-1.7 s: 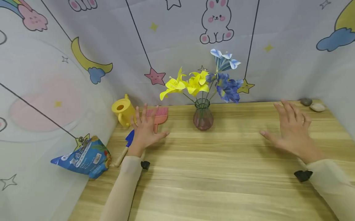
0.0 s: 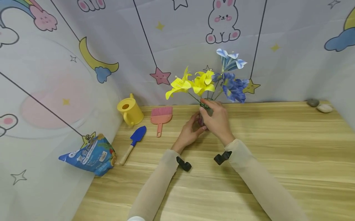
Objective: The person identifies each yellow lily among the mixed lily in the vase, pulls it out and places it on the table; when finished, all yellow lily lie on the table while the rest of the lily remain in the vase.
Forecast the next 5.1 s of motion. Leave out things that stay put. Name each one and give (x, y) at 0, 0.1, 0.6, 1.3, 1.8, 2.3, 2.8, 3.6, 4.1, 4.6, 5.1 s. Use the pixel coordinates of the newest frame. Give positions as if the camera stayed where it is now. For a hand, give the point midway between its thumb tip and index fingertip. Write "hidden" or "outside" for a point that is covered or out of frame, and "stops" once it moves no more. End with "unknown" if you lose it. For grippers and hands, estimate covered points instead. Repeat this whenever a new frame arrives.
yellow lily: (181, 85) (181, 85) (182, 84) (181, 88) (178, 90) (171, 86) (216, 53) (268, 66) (270, 77) (258, 96) (250, 100)
right hand: (200, 103) (199, 103) (197, 101) (194, 100) (193, 101) (188, 97) (219, 86) (263, 93) (263, 102) (254, 115) (249, 118)

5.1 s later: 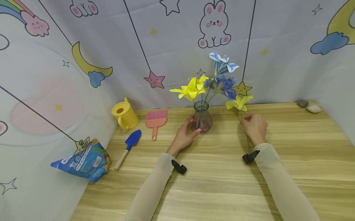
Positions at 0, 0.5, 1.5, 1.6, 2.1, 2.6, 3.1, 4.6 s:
yellow lily: (240, 103) (233, 105) stops
yellow lily: (191, 90) (191, 90) (191, 90) (191, 90) (191, 90) (191, 90) (191, 91) (183, 66)
right hand: (242, 119) (245, 111) (237, 96) (231, 98) (209, 104) (198, 105) (193, 104) (189, 78)

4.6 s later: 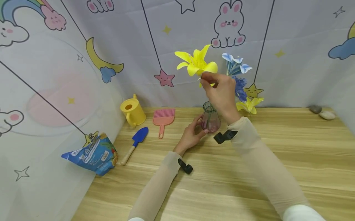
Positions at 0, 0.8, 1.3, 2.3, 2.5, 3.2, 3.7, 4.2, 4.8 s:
yellow lily: (197, 64) (234, 47) (272, 58) (285, 97) (282, 100) (274, 109) (271, 109) stops
right hand: (201, 78) (235, 66) (267, 76) (281, 110) (279, 114) (270, 120) (267, 119) (271, 110) (266, 93)

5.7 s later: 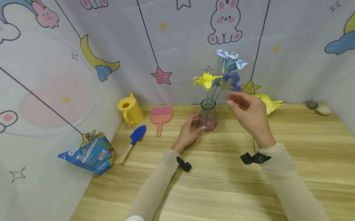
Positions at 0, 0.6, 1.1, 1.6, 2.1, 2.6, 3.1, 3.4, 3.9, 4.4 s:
yellow lily: (207, 81) (207, 81) (207, 81) (204, 82) (197, 87) (191, 76) (181, 58) (188, 53) (237, 48) (292, 64)
right hand: (227, 98) (213, 100) (210, 95) (205, 94) (200, 94) (195, 85) (188, 66) (194, 62) (240, 60) (289, 77)

